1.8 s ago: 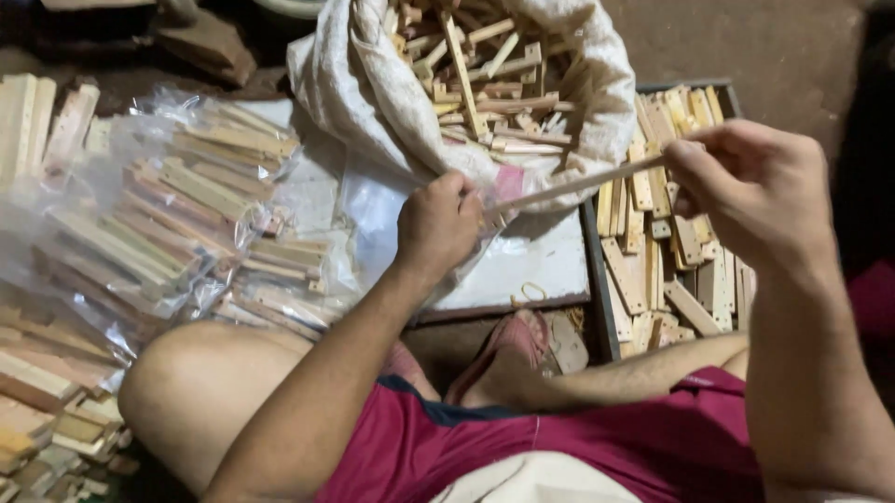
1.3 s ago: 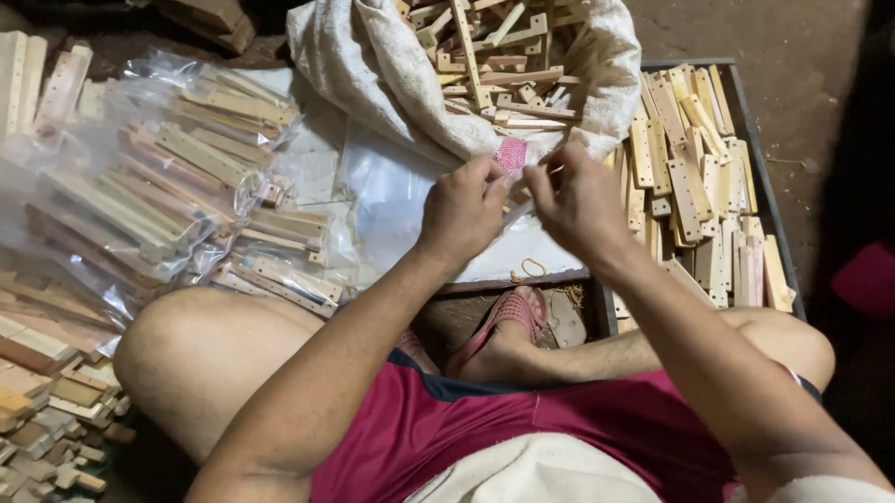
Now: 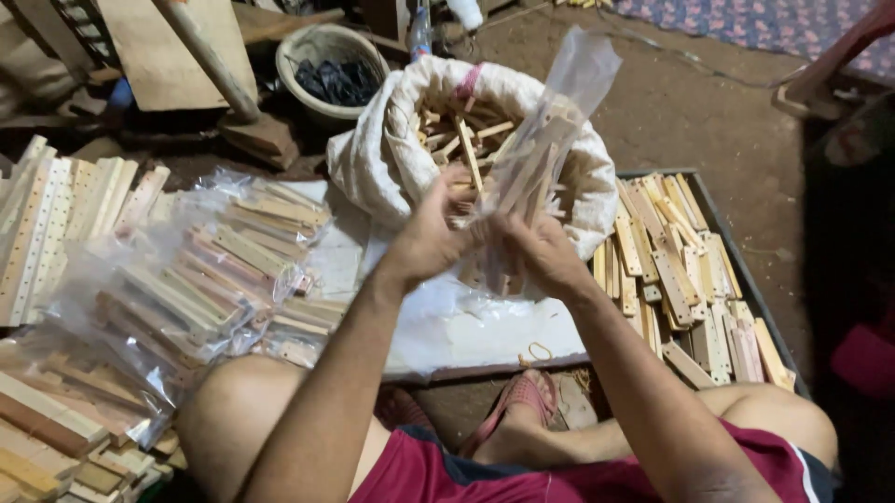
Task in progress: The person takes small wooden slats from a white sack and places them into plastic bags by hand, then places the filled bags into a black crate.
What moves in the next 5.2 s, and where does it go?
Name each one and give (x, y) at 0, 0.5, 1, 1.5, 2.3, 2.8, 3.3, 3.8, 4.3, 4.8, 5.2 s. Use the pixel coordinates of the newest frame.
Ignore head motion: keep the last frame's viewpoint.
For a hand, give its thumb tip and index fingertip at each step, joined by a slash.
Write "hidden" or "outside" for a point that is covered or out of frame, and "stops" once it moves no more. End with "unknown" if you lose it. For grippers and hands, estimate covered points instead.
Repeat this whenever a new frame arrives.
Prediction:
clear plastic bag of wooden slats: (533, 175) (510, 139) (494, 145) (472, 170) (452, 180) (492, 229) (506, 249) (506, 262) (464, 207) (459, 204) (464, 210)
left hand: (498, 224)/(462, 169) (502, 199)/(503, 217) (525, 194)/(487, 167) (444, 156)/(463, 162) (470, 175)/(461, 172) (502, 251)/(492, 252) (530, 260)/(523, 201) (505, 261)/(508, 245) (425, 147)/(431, 169) (387, 148)/(402, 159) (370, 161)/(380, 170)
right hand: (504, 217)/(501, 244) (546, 163)/(515, 184) (482, 189)/(477, 212) (524, 187)/(485, 228) (474, 235)/(481, 253) (512, 155)/(514, 143) (524, 188)/(514, 197) (535, 197)/(522, 211) (506, 290)/(488, 263) (496, 269)/(491, 259) (522, 260)/(522, 258)

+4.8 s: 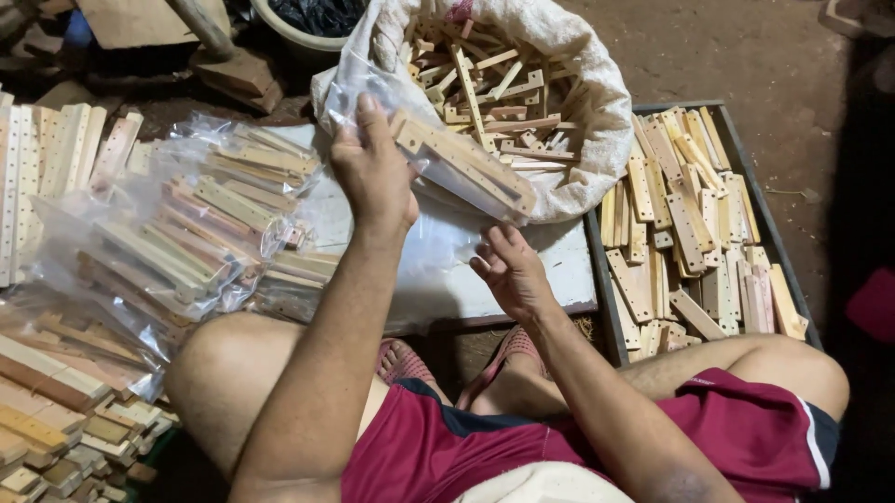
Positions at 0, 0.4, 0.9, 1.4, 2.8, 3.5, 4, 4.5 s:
clear plastic bag of wooden slats: (452, 163) (457, 169) (463, 166) (454, 174) (476, 218) (268, 190) (176, 211) (187, 213)
left hand: (365, 102)/(385, 114) (350, 118)/(363, 128) (349, 129)/(360, 137) (332, 111)/(334, 127) (449, 155)/(436, 129) (316, 199)/(309, 199) (185, 228)/(155, 230) (300, 159)/(334, 174)
right hand: (495, 233)/(490, 221) (523, 221)/(523, 219) (552, 212)/(548, 215) (545, 228)/(540, 224) (474, 280)/(499, 286) (324, 232)/(332, 194) (232, 250)/(213, 232) (338, 219)/(332, 186)

